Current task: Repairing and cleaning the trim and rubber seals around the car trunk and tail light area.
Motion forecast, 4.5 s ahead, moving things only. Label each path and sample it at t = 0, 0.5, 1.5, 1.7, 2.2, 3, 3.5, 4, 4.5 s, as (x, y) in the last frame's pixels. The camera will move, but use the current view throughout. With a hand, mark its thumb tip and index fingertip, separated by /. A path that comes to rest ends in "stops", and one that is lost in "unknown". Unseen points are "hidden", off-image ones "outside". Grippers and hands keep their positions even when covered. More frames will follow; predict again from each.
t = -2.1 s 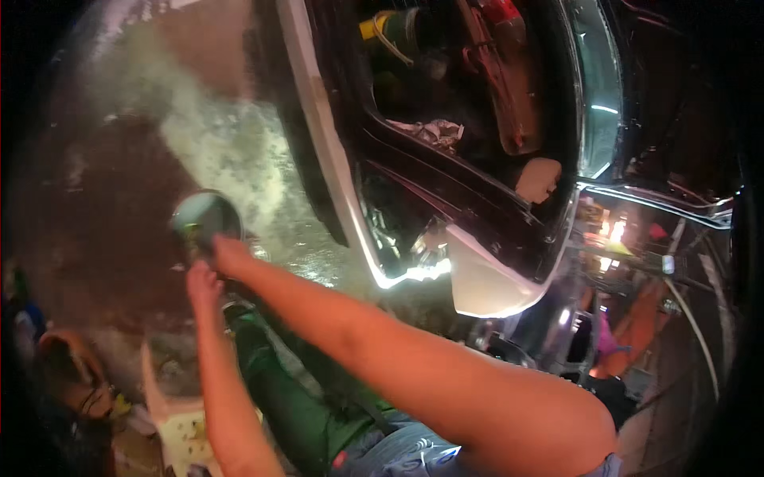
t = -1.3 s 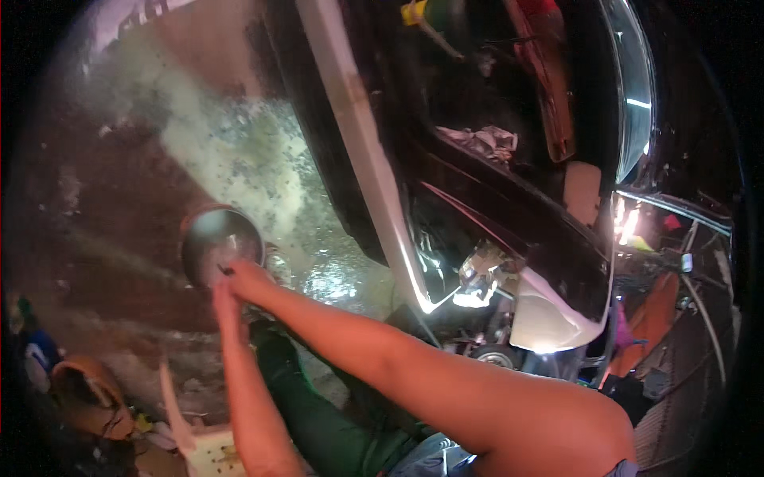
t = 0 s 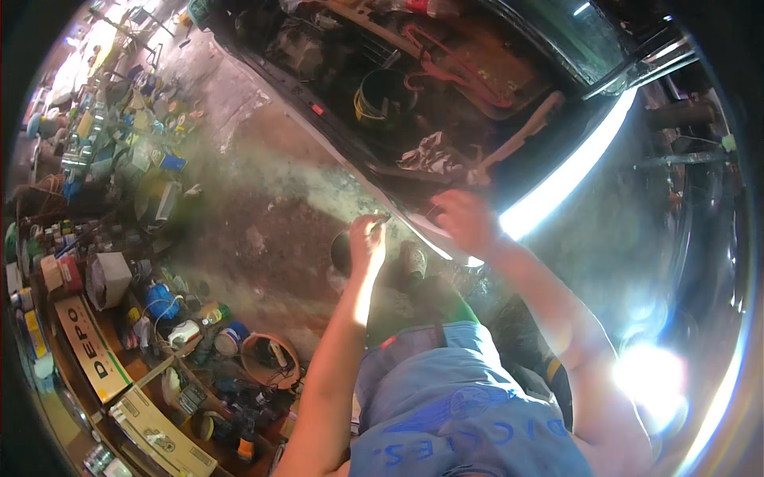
small dark piece of sandpaper: (381, 219) (405, 216) hidden hidden hidden (412, 218) (406, 212) (400, 207) (378, 197)
left hand: (381, 225)/(383, 216) (411, 218)/(420, 209) (413, 207)/(419, 203) (411, 207)/(420, 202) (414, 204)/(419, 201) (422, 202)/(409, 203) (406, 198)/(394, 199) (408, 195)/(396, 197) (376, 190)/(371, 191)
right hand: (441, 223)/(437, 210) (484, 185)/(490, 183) (488, 186)/(492, 181) stops

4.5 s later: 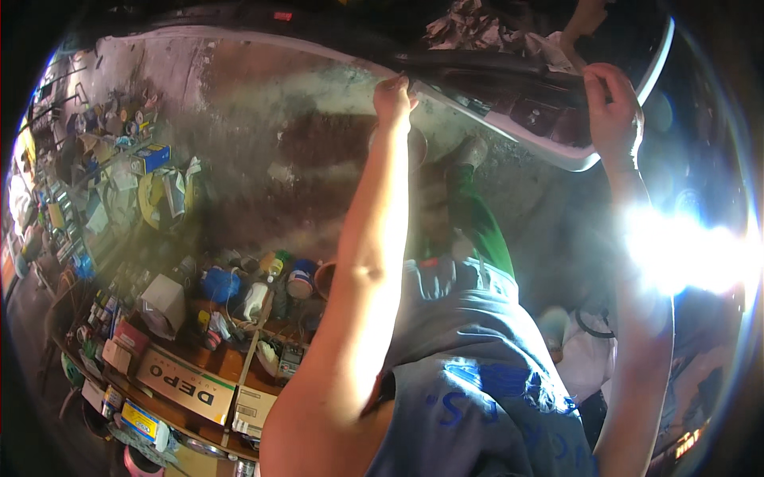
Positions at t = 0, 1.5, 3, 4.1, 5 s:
small dark piece of sandpaper: (409, 86) hidden (489, 108) hidden hidden
left hand: (405, 78)/(398, 80) (488, 99)/(483, 94) (472, 95)/(479, 100) (486, 87)/(485, 84) (476, 75)/(469, 67)

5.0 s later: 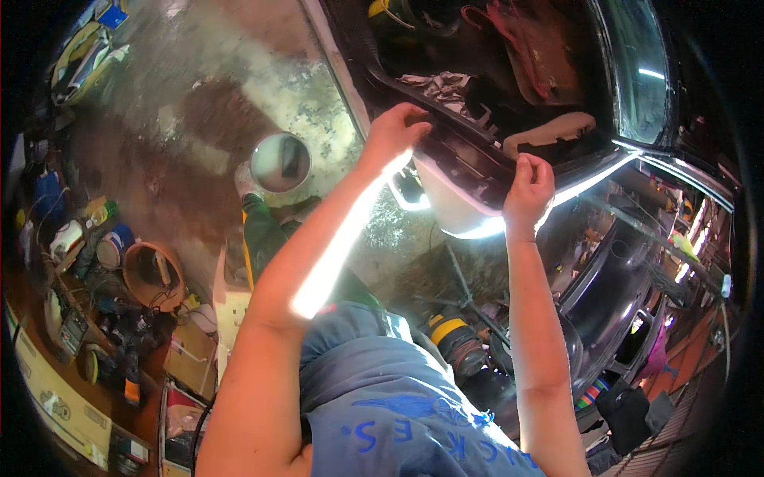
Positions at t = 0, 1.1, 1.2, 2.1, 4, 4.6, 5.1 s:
small dark piece of sandpaper: hidden hidden hidden hidden (416, 159) (415, 154) (390, 151)
left hand: (426, 122)/(422, 116) (430, 134)/(435, 124) (424, 133)/(427, 124) (429, 144)/(429, 138) (401, 188)/(431, 160) (399, 188)/(432, 156) (398, 174)/(394, 156)
right hand: (524, 158)/(522, 160) (521, 160)/(519, 161) (520, 159)/(520, 161) (520, 160)/(520, 161) (519, 155)/(518, 159) (510, 153)/(510, 154) (503, 148)/(503, 150)

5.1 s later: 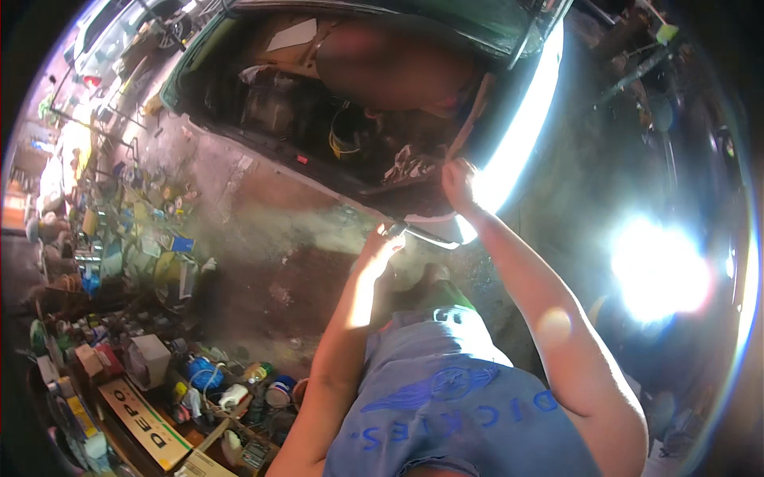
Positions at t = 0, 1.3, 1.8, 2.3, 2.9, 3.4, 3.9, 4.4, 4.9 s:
small dark piece of sandpaper: (393, 229) hidden (411, 218) (407, 221) (411, 222) (402, 220) (401, 216) (398, 218) hidden
left hand: (405, 237)/(399, 229) (411, 231)/(410, 226) (415, 226)/(412, 225) (409, 230)/(413, 221) (411, 227)/(412, 221) (407, 229)/(409, 222) (406, 229)/(409, 218) (403, 230)/(404, 220) (400, 227)/(413, 213)

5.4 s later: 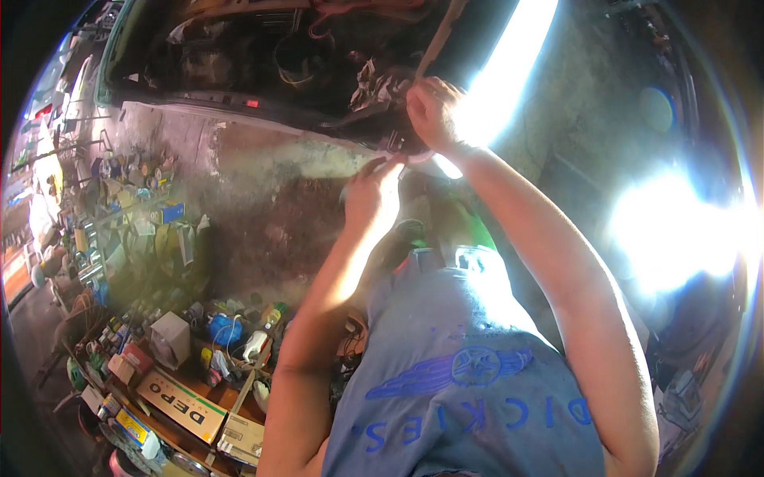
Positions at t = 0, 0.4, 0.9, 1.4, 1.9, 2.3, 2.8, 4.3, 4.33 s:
left hand: (399, 179)/(408, 158) (407, 179)/(415, 156) (407, 177)/(419, 160) (385, 174)/(394, 155) (391, 166)/(403, 149) (378, 159)/(390, 136) (365, 163)/(375, 148) (364, 175)/(366, 170) (365, 174)/(368, 170)
right hand: (412, 102)/(416, 101) (414, 98)/(415, 96) (414, 96)/(417, 96) (414, 98)/(417, 99) (414, 98)/(416, 97) (413, 100)/(419, 101) (412, 99)/(418, 101) (372, 173)/(376, 163) (372, 171)/(377, 161)

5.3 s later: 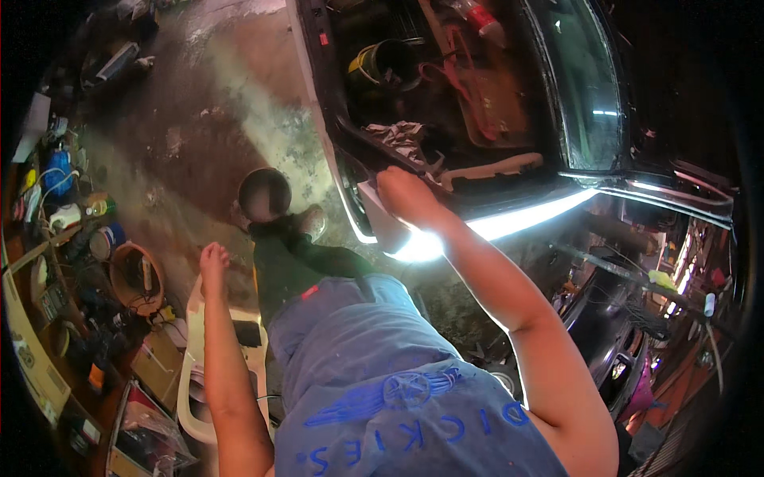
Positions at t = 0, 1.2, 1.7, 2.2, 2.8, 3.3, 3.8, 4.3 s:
left hand: (215, 243)/(217, 241) (235, 269)/(236, 267) (228, 274)/(229, 272) (228, 271)/(229, 270) (229, 287)/(229, 284) (260, 334)/(261, 333) (272, 328)/(268, 323) (387, 238)/(380, 224)
right hand: (387, 191)/(388, 193) (415, 204)/(412, 203) (416, 211)/(413, 207) (450, 210)/(448, 198) (438, 199)/(428, 186) (439, 189)/(428, 178) (451, 188)/(428, 176) (452, 198)/(434, 186)

